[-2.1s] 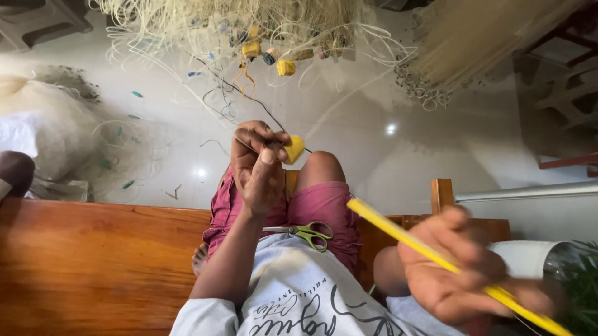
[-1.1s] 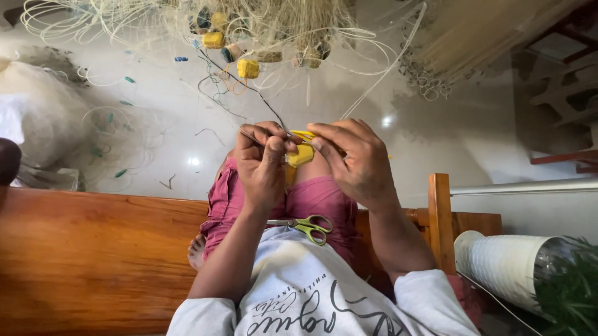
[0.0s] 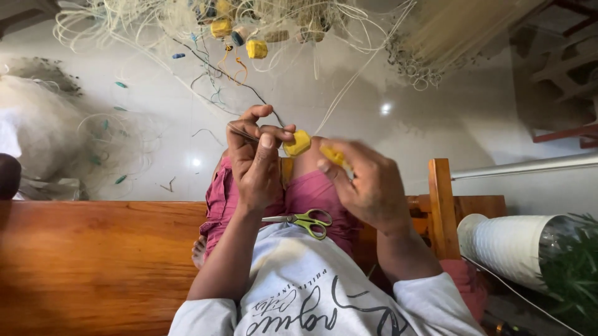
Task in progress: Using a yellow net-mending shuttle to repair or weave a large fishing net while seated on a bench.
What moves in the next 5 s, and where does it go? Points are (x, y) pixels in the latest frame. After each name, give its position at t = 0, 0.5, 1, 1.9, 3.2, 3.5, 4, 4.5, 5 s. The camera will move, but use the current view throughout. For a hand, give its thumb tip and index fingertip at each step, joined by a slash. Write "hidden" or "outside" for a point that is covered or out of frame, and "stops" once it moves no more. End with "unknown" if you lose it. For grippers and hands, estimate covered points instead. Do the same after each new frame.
yellow net-mending shuttle: (336, 157) (318, 215) (311, 227) (329, 233) (476, 214) (436, 242) (519, 216) (396, 126) (341, 86)
yellow net float: (297, 143) (292, 146) (294, 154) (293, 143) (324, 135) (321, 137) (308, 135) (292, 136) (300, 143)
left hand: (267, 135)/(259, 133) (260, 138)/(251, 138) (266, 148)/(254, 150) (286, 144)/(257, 147) (300, 109)/(291, 123) (307, 116)/(285, 128) (294, 118)/(279, 132) (260, 106)/(269, 118) (260, 102)/(268, 118)
right hand: (327, 165)/(326, 147) (303, 210)/(291, 200) (294, 220)/(279, 213) (326, 258)/(301, 210) (476, 231)/(497, 215) (427, 263)/(440, 248) (535, 241)/(572, 229) (378, 134)/(358, 126) (305, 111)/(305, 83)

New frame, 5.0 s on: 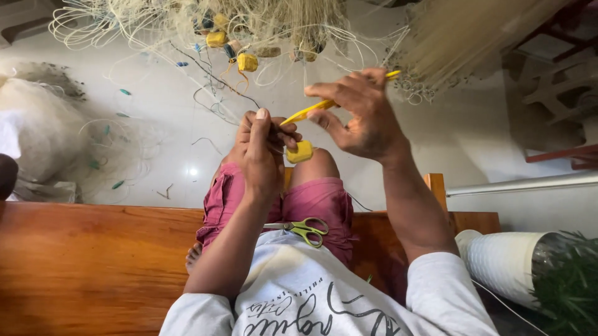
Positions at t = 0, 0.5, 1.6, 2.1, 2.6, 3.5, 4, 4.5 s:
yellow net-mending shuttle: (340, 98) (419, 183) (376, 217) (343, 152) (255, 136) (240, 135) (244, 140) (248, 142)
green-handled scissors: (296, 228) (296, 228) (296, 228) (296, 228) (296, 228) (341, 195) (348, 145) (348, 146)
yellow net float: (299, 151) (317, 142) (307, 132) (319, 135) (308, 136) (303, 138) (310, 144) (311, 145)
left hand: (263, 111)/(270, 127) (296, 113)/(294, 128) (305, 116)/(284, 131) (326, 183)/(306, 143) (286, 130)/(282, 132) (267, 123)/(271, 127) (273, 129)/(277, 132) (276, 130)/(281, 134)
right hand: (306, 120)/(307, 94) (405, 207)/(390, 182) (380, 222)/(361, 226) (344, 157)/(336, 145) (321, 197)/(324, 188) (344, 209)/(339, 182) (347, 160)/(353, 132) (352, 158)/(354, 130)

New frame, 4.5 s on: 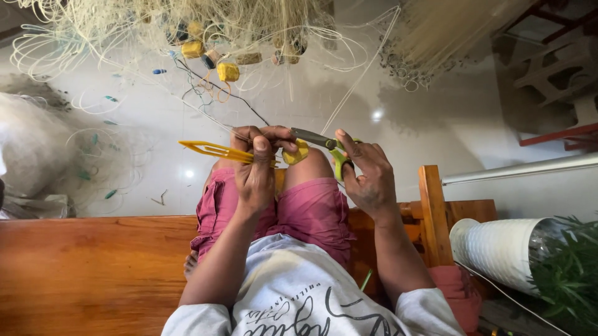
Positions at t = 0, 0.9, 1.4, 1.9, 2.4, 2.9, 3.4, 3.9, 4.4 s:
yellow net-mending shuttle: (229, 153) (247, 157) (235, 148) (244, 143) (345, 138) (388, 130) (368, 128) (388, 140) (335, 193)
green-handled scissors: (335, 149) (338, 154) (338, 171) (299, 239) stops
yellow net float: (295, 152) (306, 156) (301, 154) (294, 143) (293, 128) (274, 134) (326, 140) (295, 141) (280, 140)
left hand: (258, 139)/(263, 143) (277, 143)/(287, 147) (263, 137)/(270, 140) (280, 133)/(288, 136) (311, 150)/(293, 134) (261, 143)/(264, 143) (337, 190)/(315, 150) (306, 165)/(284, 146) (280, 161)/(273, 145)
right hand: (341, 160)/(340, 133) (337, 166)/(343, 139) (336, 181)/(340, 155) (315, 236)/(310, 233) (351, 138)/(346, 120) (408, 116)/(406, 120) (386, 116)/(380, 112) (407, 131)/(403, 122) (324, 199)/(320, 190)

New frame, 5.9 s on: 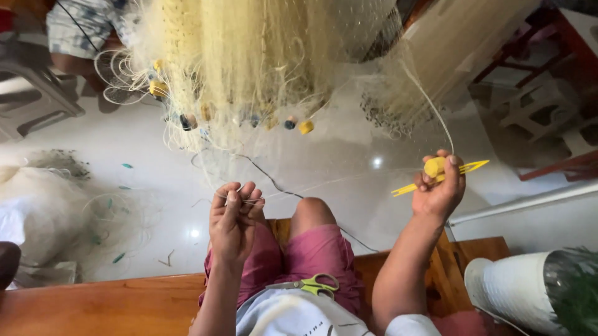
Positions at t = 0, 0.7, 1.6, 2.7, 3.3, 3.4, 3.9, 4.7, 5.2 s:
yellow net-mending shuttle: (440, 178) (386, 186) (428, 186) (431, 198) (458, 194) (463, 191) (485, 179) (444, 175) (459, 178)
yellow net float: (435, 168) (360, 140) (369, 125) (370, 145) (380, 146) (384, 145) (407, 126) (373, 125) (384, 131)
black and beige net float: (188, 121) (211, 145) (254, 121) (262, 195) (305, 210) (319, 218) (287, 185) (273, 172) (277, 129)
pale nylon fishing net: (243, 61) (241, 84) (235, 68) (258, 89) (252, 103) (252, 104) (242, 96) (239, 95) (243, 90)
left hand: (231, 195)/(235, 187) (276, 216)/(284, 213) (273, 115)/(281, 110) (251, 188)/(260, 185) (306, 215)/(308, 183) (316, 225)/(315, 178) (284, 188)/(276, 178) (256, 167)/(261, 167) (259, 121)/(266, 122)
right hand: (451, 159)/(444, 153) (391, 164)/(378, 167) (436, 169)/(431, 161) (441, 178)/(437, 173) (473, 177)/(467, 171) (478, 174)/(472, 167) (497, 157)/(490, 155) (447, 155)/(443, 155) (465, 161)/(462, 160)

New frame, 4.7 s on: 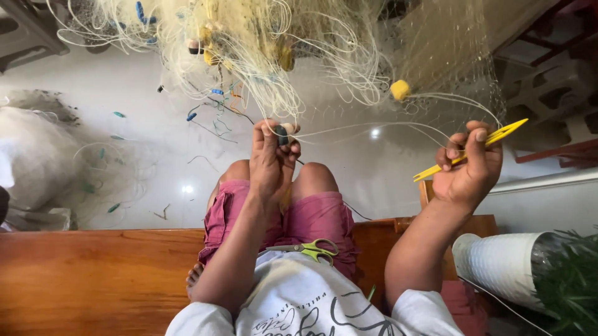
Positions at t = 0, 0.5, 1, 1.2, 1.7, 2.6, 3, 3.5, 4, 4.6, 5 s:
yellow net-mending shuttle: (470, 151) (486, 156) (477, 151) (489, 154) (452, 161) (362, 163) (328, 240) (341, 246) (333, 241) (362, 213) (364, 174)
green-handled scissors: (307, 249) (307, 249) (307, 249) (307, 249) (307, 249) (307, 249) (307, 249) (309, 250) (304, 249) (348, 208) (342, 170)
yellow net float: (400, 90) (410, 97) (399, 102) (397, 106) (391, 104) (330, 93) (303, 107) (303, 114) (292, 109) (279, 102) (283, 99)
black and beige net float: (284, 133) (293, 85) (289, 117) (291, 110) (279, 87) (229, 98) (205, 103) (170, 116) (187, 114) (205, 111) (216, 116)
pale nylon fishing net: (257, 37) (264, 32) (255, 41) (253, 44) (247, 20) (243, 39) (235, 43) (253, 48) (244, 43) (234, 37) (249, 40)
left hand: (267, 126)/(272, 127) (275, 73)/(282, 75) (275, 151)/(274, 139) (248, 148)/(250, 141) (218, 156)/(223, 145) (269, 160)/(282, 152) (252, 166)/(266, 160) (232, 231)/(233, 217) unknown
right hand: (478, 130)/(473, 129) (496, 138)/(492, 137) (490, 130)/(485, 128) (506, 134)/(498, 131) (464, 141)/(456, 139) (361, 144)/(353, 138) (321, 251)/(319, 240) (324, 261)/(311, 238) (321, 253)/(307, 241) (340, 221)/(340, 189) (354, 185)/(347, 154)

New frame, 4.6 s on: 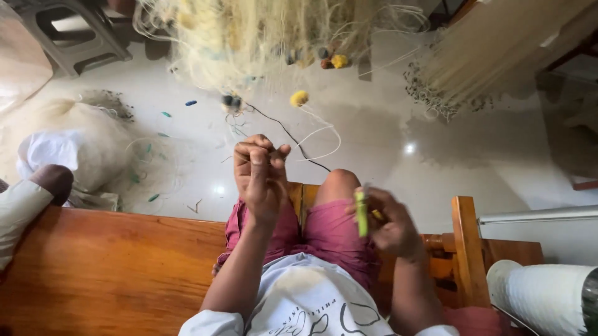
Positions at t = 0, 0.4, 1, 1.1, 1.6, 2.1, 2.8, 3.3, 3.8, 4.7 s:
yellow net-mending shuttle: (376, 215) (378, 174) (373, 159) (371, 158) (363, 162) (358, 166) (356, 166) (357, 167) (361, 164) (361, 153)
green-handled scissors: (362, 207) (355, 167) (351, 153) (349, 151) (340, 156) (335, 159) (333, 159) (336, 159) (339, 156) (342, 145)
yellow net float: (299, 98) (303, 96) (267, 101) (260, 102) (225, 106) (189, 110) (214, 103) (246, 103) (248, 104) (215, 102)
black and beige net float: (232, 103) (242, 109) (217, 112) (218, 116) (197, 120) (200, 116) (221, 115) (241, 123) (241, 122) (224, 103)
pale nylon fishing net: (262, 37) (276, 41) (277, 59) (275, 61) (259, 70) (262, 74) (274, 74) (276, 75) (276, 74) (259, 51)
left hand: (253, 152)/(257, 154) (292, 155)/(280, 159) (296, 152)/(280, 165) (299, 158)/(280, 170) (273, 166)/(265, 180) (285, 167)/(272, 180) (292, 170)/(280, 182) (293, 169)/(283, 183) (296, 168)/(282, 179) (288, 164)/(287, 170)
right hand: (353, 221)/(355, 188) (368, 185)/(362, 152) (372, 169)/(360, 138) (369, 169)/(358, 136) (365, 170)/(348, 142) (363, 167)/(343, 145) (363, 162)/(342, 144) (366, 165)/(344, 146) (367, 160)/(348, 143) (364, 155)/(352, 127)

